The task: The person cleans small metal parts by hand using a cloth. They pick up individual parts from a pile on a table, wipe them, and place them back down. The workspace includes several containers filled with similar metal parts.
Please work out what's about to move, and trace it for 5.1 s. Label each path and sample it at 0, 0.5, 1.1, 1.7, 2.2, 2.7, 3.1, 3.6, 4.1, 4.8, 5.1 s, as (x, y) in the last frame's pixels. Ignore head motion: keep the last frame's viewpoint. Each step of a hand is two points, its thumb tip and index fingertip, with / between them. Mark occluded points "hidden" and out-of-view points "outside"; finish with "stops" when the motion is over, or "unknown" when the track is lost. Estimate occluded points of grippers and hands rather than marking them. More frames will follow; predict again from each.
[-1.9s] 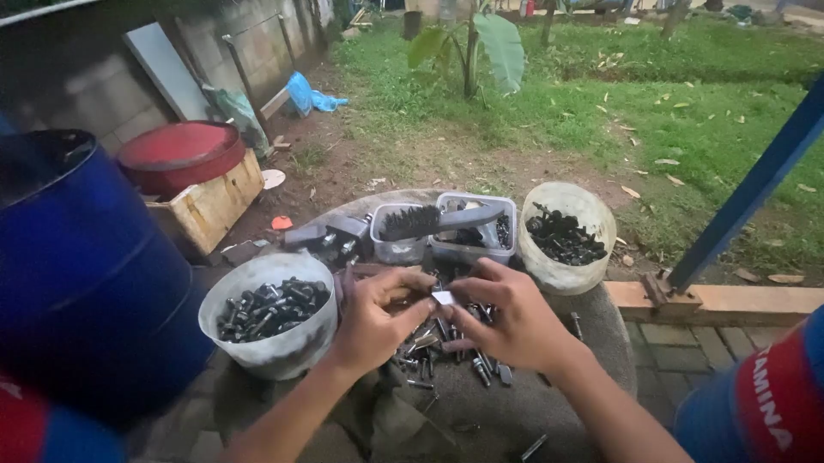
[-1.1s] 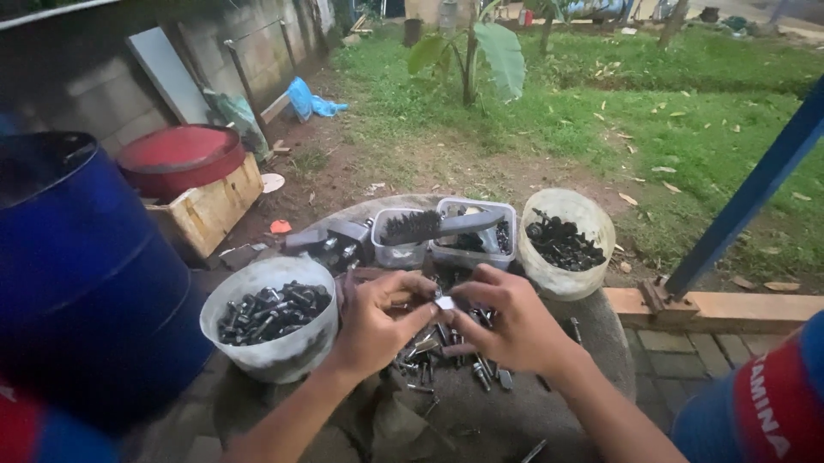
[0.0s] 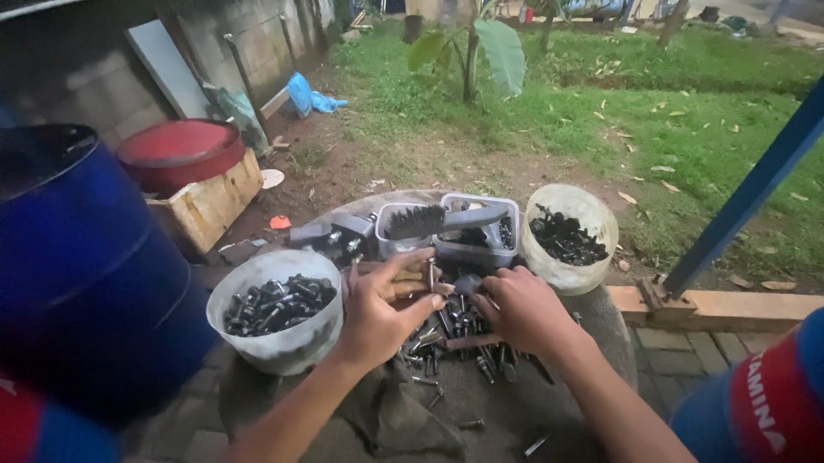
long metal bolt: (431, 275) (434, 277) (434, 276) (440, 285) (451, 289) (461, 315) (465, 314) (455, 306) (449, 309) (448, 315) (455, 325)
folded reddish-brown abrasive cloth: (472, 341) (470, 334) (459, 283) (463, 300) (475, 292) (485, 288) (487, 288) (456, 284) (442, 277) (435, 294) (442, 304)
left hand: (436, 300)/(429, 250) (438, 306)/(428, 247) (436, 288)/(439, 255) (439, 291)/(436, 280) (456, 319)/(450, 261) (468, 334)/(461, 283) (487, 341)/(459, 299) (464, 326)/(451, 284) (455, 336)/(442, 277) (445, 350)/(440, 285) (455, 368)/(447, 293)
right hand: (479, 303)/(487, 300) (474, 352)/(468, 333) (459, 303)/(463, 294) (443, 316)/(458, 326) (453, 299)/(473, 330) (458, 293)/(464, 319) (460, 292)/(456, 312) (460, 296)/(444, 301) (465, 299)/(451, 294) (459, 322)/(447, 315) (475, 313)/(460, 308)

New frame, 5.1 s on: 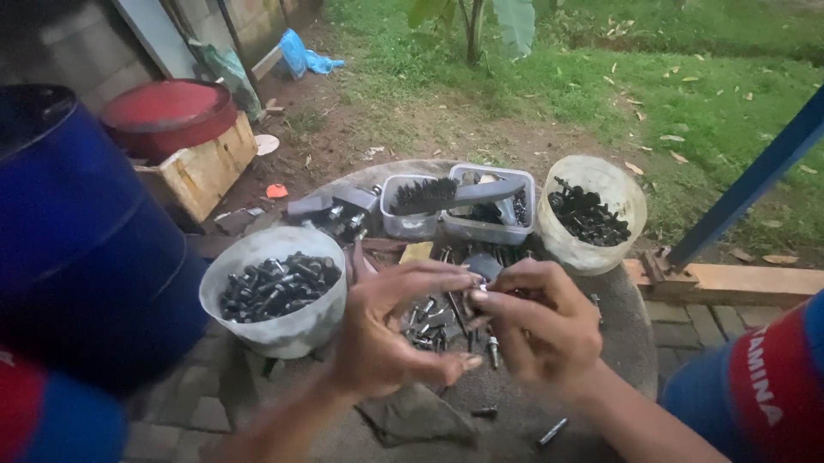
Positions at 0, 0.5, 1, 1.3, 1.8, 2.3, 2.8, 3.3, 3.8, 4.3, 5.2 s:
long metal bolt: (475, 316) (473, 333) (476, 337) (480, 345) (467, 314) (460, 303) (472, 318) (474, 322) (464, 313) stops
folded reddish-brown abrasive cloth: (476, 309) (479, 333) (484, 363) (493, 339) (483, 314) (485, 289) (495, 281) (492, 281) (473, 302) (471, 298) (465, 304)
left hand: (475, 365)/(467, 281) (456, 383)/(462, 291) (449, 410)/(466, 293) (473, 397)/(469, 296) (469, 338)/(460, 266) (467, 323)/(467, 266) (487, 338)/(483, 285) (482, 355)/(467, 305) (465, 332)/(455, 285) (469, 339)/(457, 284) (457, 334)/(456, 276)
right hand: (495, 301)/(480, 296) (503, 326)/(478, 322) (506, 349)/(489, 350) (506, 331)/(492, 324) (486, 314)/(473, 304) (463, 305)/(472, 314) (477, 296)/(469, 301) (483, 301)/(475, 310) (474, 313)/(473, 297) (475, 299)/(465, 291) (470, 317)/(456, 312)

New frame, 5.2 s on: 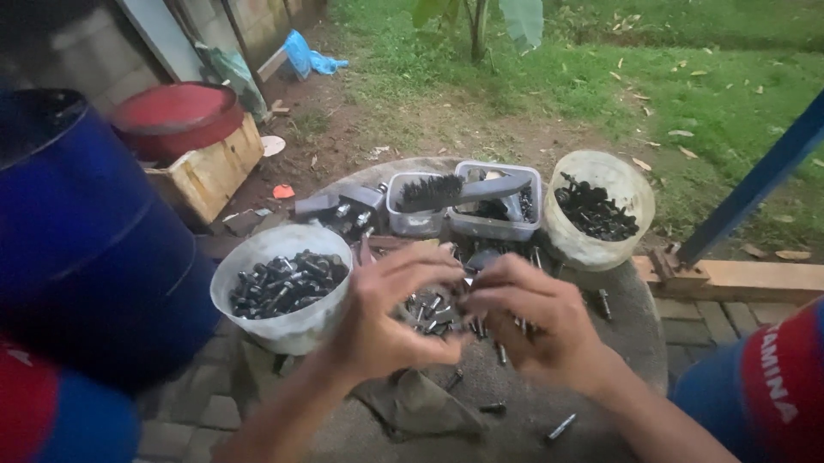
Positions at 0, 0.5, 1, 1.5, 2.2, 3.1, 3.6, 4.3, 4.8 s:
long metal bolt: (466, 306) (465, 315) (472, 324) (472, 334) (472, 324) (474, 311) (466, 304) (461, 305) (447, 301)
folded reddish-brown abrasive cloth: (469, 298) (470, 302) (475, 325) (477, 318) (485, 310) (493, 280) (480, 272) (462, 296) (446, 295)
left hand: (461, 328)/(460, 271) (471, 347)/(460, 277) (472, 361)/(464, 291) (470, 379)/(463, 298) (475, 363)/(460, 292) (482, 331)/(472, 291) (473, 325)/(459, 281) (463, 330)/(455, 285) (454, 317)/(448, 272)
right hand: (474, 311)/(460, 307) (483, 303)/(464, 309) (490, 322)/(477, 330) (497, 321)/(484, 324) (495, 319)/(485, 311) (480, 292)/(477, 303) (496, 293)/(476, 261) (472, 300)/(456, 299) (451, 306)/(449, 304)

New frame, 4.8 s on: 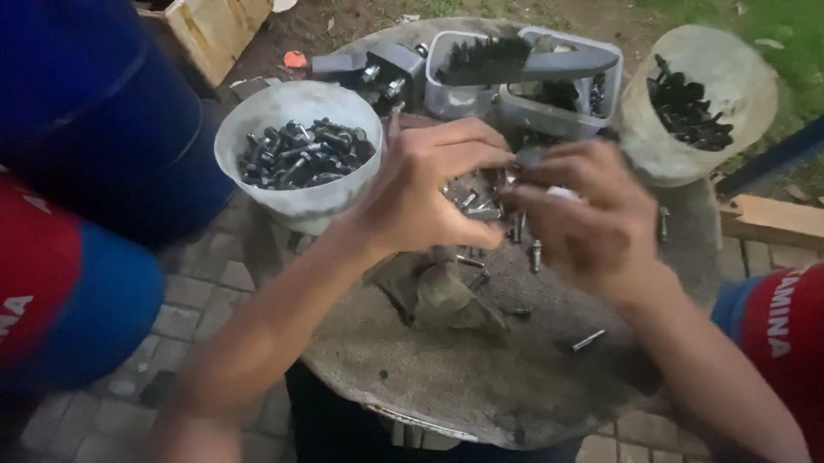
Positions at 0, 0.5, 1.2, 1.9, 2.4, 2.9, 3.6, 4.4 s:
long metal bolt: (502, 195) (506, 207) (562, 304) (543, 201) (539, 215) (538, 199) (537, 174) (575, 199)
folded reddish-brown abrasive cloth: (503, 188) (504, 190) (598, 271) (570, 154) (570, 153) (580, 165) (511, 243) (577, 221)
left hand: (504, 216)/(509, 160) (510, 242)/(521, 172) (567, 331)/(585, 282) (540, 215)/(542, 167) (536, 224)/(542, 180) (543, 217)/(538, 164) (552, 182)/(558, 162) (583, 194)/(583, 174)
right hand: (507, 201)/(505, 199) (503, 201)/(502, 196) (589, 303)/(570, 291) (551, 207)/(550, 186) (549, 207)/(545, 194) (589, 174)/(586, 171) (538, 203)/(532, 224) (586, 197)/(570, 211)

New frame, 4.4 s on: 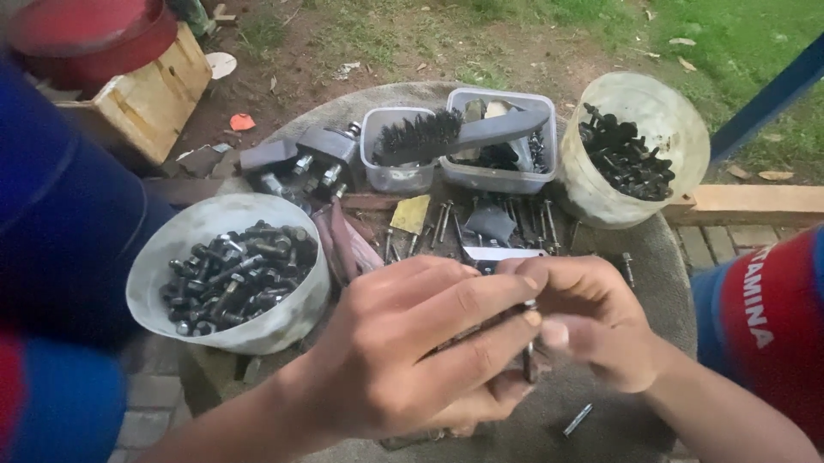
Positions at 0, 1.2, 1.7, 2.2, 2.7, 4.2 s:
long metal bolt: (529, 341) (499, 302) (481, 300) (514, 284) (513, 296) (530, 328)
folded reddish-brown abrasive cloth: (538, 354) (523, 319) (487, 290) (522, 296) (523, 296) (538, 326)
left hand: (535, 358)/(531, 323) (513, 334)/(493, 267) (516, 318)/(496, 249) (520, 302)/(522, 304) (527, 309)/(521, 308) (535, 357)/(512, 356)
right hand: (542, 329)/(529, 334) (519, 340)/(531, 314) (507, 386)/(494, 299) (514, 286)/(499, 284) (518, 308)/(494, 303) (506, 349)/(549, 342)

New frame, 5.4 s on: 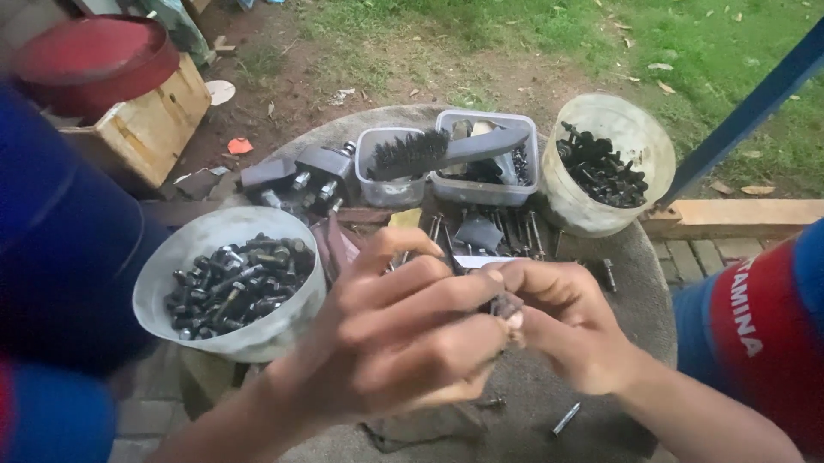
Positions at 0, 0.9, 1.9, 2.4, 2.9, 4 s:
long metal bolt: (502, 311) (512, 297) hidden hidden (508, 314) hidden
folded reddish-brown abrasive cloth: (511, 309) (516, 310) (548, 263) (486, 262) (489, 277) (509, 296)
left hand: (494, 328)/(492, 325) (509, 332)/(520, 282) (487, 299)/(502, 273) (490, 293)/(496, 271) (493, 320)/(492, 305) (497, 335)/(497, 322)
right hand: (500, 313)/(493, 325) (510, 304)/(511, 319) (572, 311)/(577, 292) (501, 300)/(497, 284) (515, 322)/(509, 304) (551, 322)/(536, 321)

